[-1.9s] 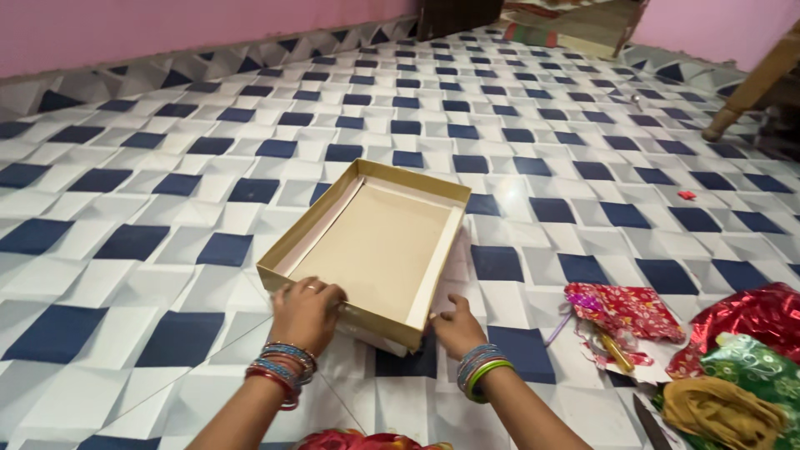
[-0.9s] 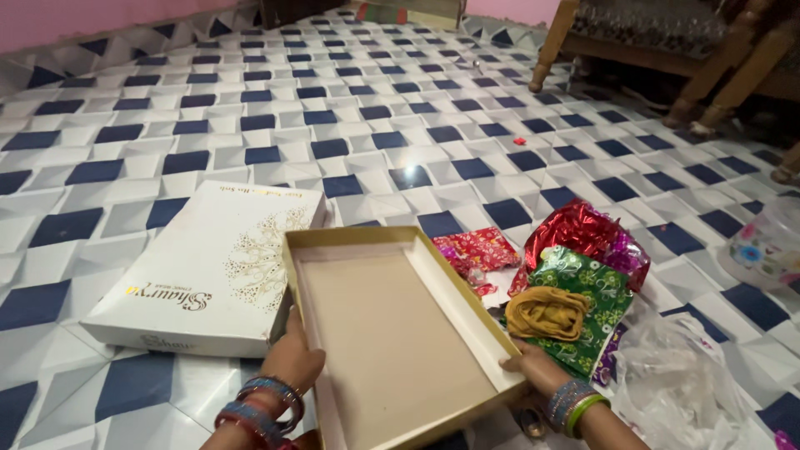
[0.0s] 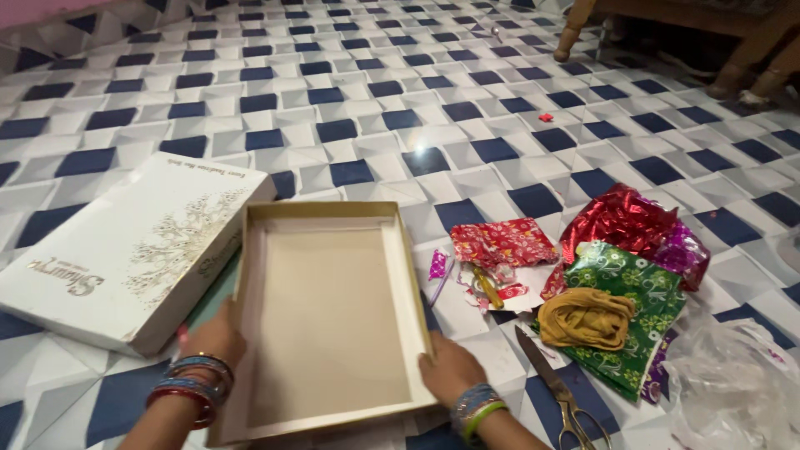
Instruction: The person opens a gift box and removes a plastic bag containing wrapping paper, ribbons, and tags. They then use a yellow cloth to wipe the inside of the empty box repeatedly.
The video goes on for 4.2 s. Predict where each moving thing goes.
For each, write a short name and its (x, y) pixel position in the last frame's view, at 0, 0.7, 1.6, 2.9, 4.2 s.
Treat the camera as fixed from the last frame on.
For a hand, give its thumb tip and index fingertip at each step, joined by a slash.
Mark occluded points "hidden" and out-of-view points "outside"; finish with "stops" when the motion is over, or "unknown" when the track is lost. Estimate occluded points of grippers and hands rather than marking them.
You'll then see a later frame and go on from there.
gold-edged open cardboard box: (325, 319) (370, 310) (384, 316) stops
yellow cloth: (585, 319) (563, 313) (377, 392) (377, 392) (310, 379)
small red floral paper scrap: (554, 283) (554, 283) (384, 356) (591, 347) (564, 340)
green slate with red frame: (210, 300) (210, 300) (210, 300) (210, 300) (233, 290)
left hand: (232, 332)/(232, 294) (387, 326)/(372, 288) (374, 317)/(378, 312) (313, 344)/(298, 312) (293, 330)/(286, 314)
right hand: (420, 353)/(427, 343) (551, 321)/(569, 285) (390, 365)/(382, 311) (502, 335)/(504, 301) (338, 402)/(319, 365)

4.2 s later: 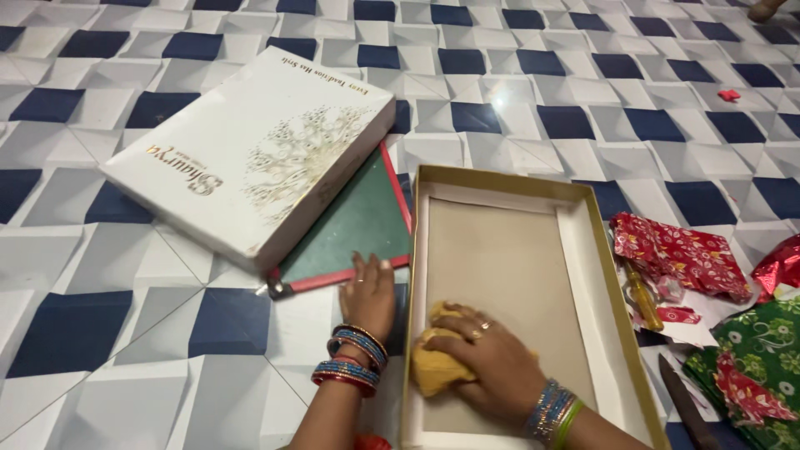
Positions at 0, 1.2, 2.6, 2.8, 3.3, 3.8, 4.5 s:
gold-edged open cardboard box: (506, 312) (516, 296) (515, 307) (519, 307) (521, 316) (517, 311) (516, 305)
yellow cloth: (442, 352) (458, 404) (565, 405) (552, 421) (575, 411) (441, 290) (435, 243)
left hand: (390, 277)/(383, 258) (421, 286)/(413, 253) (414, 283)/(416, 255) (419, 284)/(415, 253) (423, 286)/(420, 253) (413, 268)/(423, 252) (406, 263)/(419, 245)
right hand: (446, 374)/(432, 331) (482, 417)/(453, 381) (577, 414)/(553, 409) (568, 419)/(541, 398) (583, 424)/(569, 422) (455, 269)/(440, 260) (438, 257)/(455, 222)

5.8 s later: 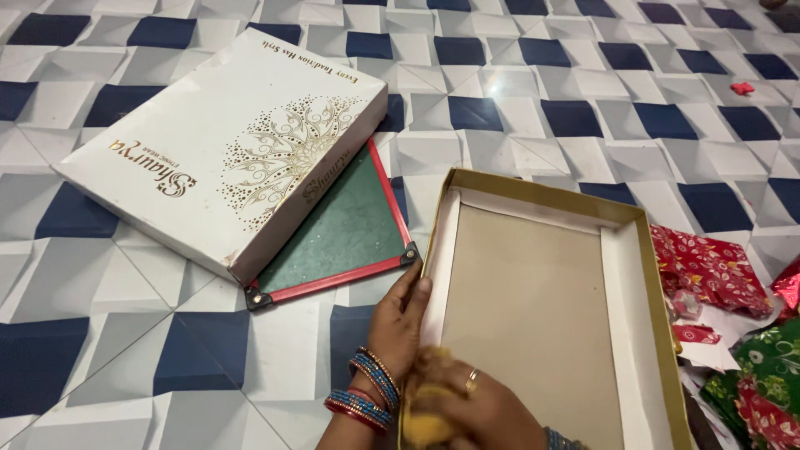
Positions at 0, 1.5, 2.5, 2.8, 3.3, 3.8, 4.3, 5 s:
yellow cloth: (429, 406) (510, 186) (528, 214) (455, 310) (455, 252) (465, 244) (462, 296) (451, 365)
left hand: (424, 280)/(419, 262) (422, 321)/(436, 256) (422, 317)/(431, 254) (426, 312)/(428, 248) (431, 288)/(421, 253) (431, 288)/(431, 260) (432, 290)/(437, 269) (424, 290)/(433, 271)
right hand: (448, 411)/(419, 380) (489, 200)/(531, 194) (516, 221)/(546, 210) (468, 326)/(456, 295) (442, 275)/(458, 236) (455, 261)/(460, 235) (463, 288)/(461, 267) (439, 355)/(432, 315)

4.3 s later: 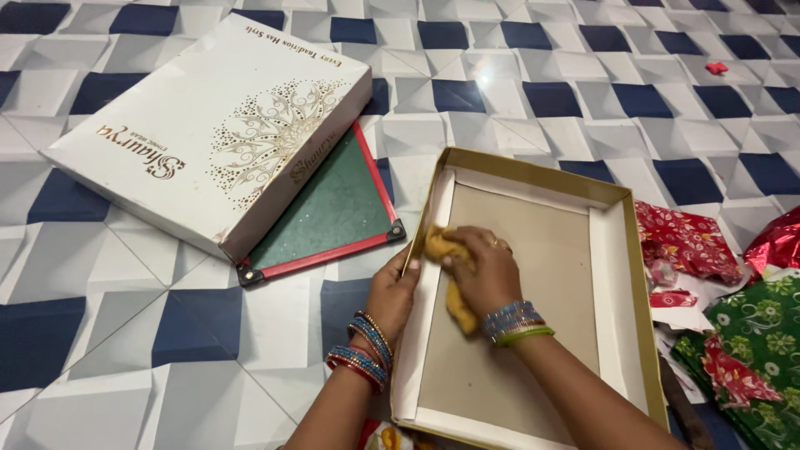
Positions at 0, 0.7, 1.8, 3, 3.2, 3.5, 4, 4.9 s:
gold-edged open cardboard box: (519, 300) (519, 291) (504, 268) (519, 206) (511, 205) (523, 227) (530, 234) (513, 285)
yellow cloth: (448, 265) (437, 330) (482, 393) (451, 352) (418, 361) (537, 380) (543, 385) (428, 354)
left hand: (419, 260)/(424, 241) (411, 261)/(420, 243) (397, 236)/(397, 214) (384, 217)/(384, 190) (381, 217)/(381, 191) (397, 222)/(394, 194) (403, 226)/(403, 198) (417, 245)/(419, 230)
right hand: (449, 257)/(447, 237) (426, 321)/(418, 283) (509, 402)/(467, 386) (479, 367)/(442, 347) (452, 374)/(418, 359) (564, 393)/(518, 376) (567, 401)/(522, 380) (445, 337)/(425, 318)

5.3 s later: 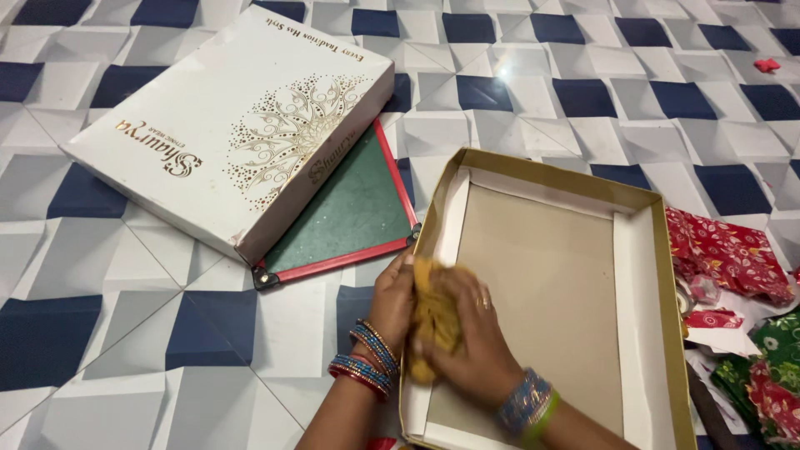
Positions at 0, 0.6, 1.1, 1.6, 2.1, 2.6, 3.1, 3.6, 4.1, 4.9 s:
yellow cloth: (434, 315) (425, 347) (426, 401) (431, 406) (427, 383) (445, 260) (464, 170) (509, 179) (528, 187) (454, 264)
left hand: (411, 257)/(432, 246) (407, 259)/(429, 250) (408, 258)/(428, 246) (412, 258)/(426, 247) (412, 259)/(426, 245) (430, 282)/(438, 237) (427, 288)/(440, 230) (425, 292)/(440, 237) (424, 294)/(438, 237) (427, 287)/(430, 232)
right hand: (422, 341)/(438, 279) (449, 354)/(425, 315) (456, 395)/(418, 378) (461, 419)/(421, 402) (449, 392)/(417, 365) (454, 286)/(444, 244) (468, 211)/(453, 166) (497, 208)/(522, 176) (513, 220)/(539, 193) (468, 294)/(457, 253)

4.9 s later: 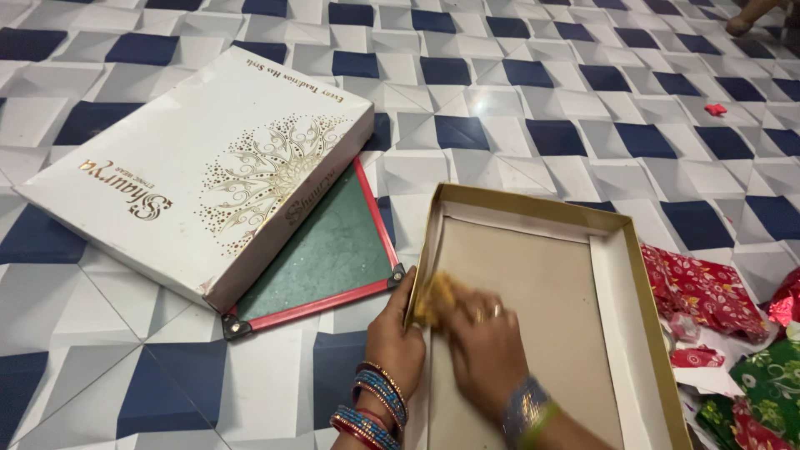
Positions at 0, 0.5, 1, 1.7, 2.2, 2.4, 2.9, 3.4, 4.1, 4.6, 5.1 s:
yellow cloth: (436, 300) (445, 238) (446, 216) (440, 251) (443, 251) (428, 346) (424, 320) outside outside outside outside
left hand: (409, 325)/(411, 267) (400, 324)/(409, 262) (401, 325)/(409, 264) (412, 323)/(410, 270) (418, 306)/(413, 274) (413, 302)/(411, 274) (411, 310)/(413, 278) (398, 300)/(403, 275) stops
right hand: (451, 332)/(440, 289) (465, 275)/(440, 238) (464, 245)/(443, 214) (455, 280)/(439, 239) (455, 273)/(447, 233) (452, 362)/(429, 324) (439, 339)/(425, 306) outside outside outside outside

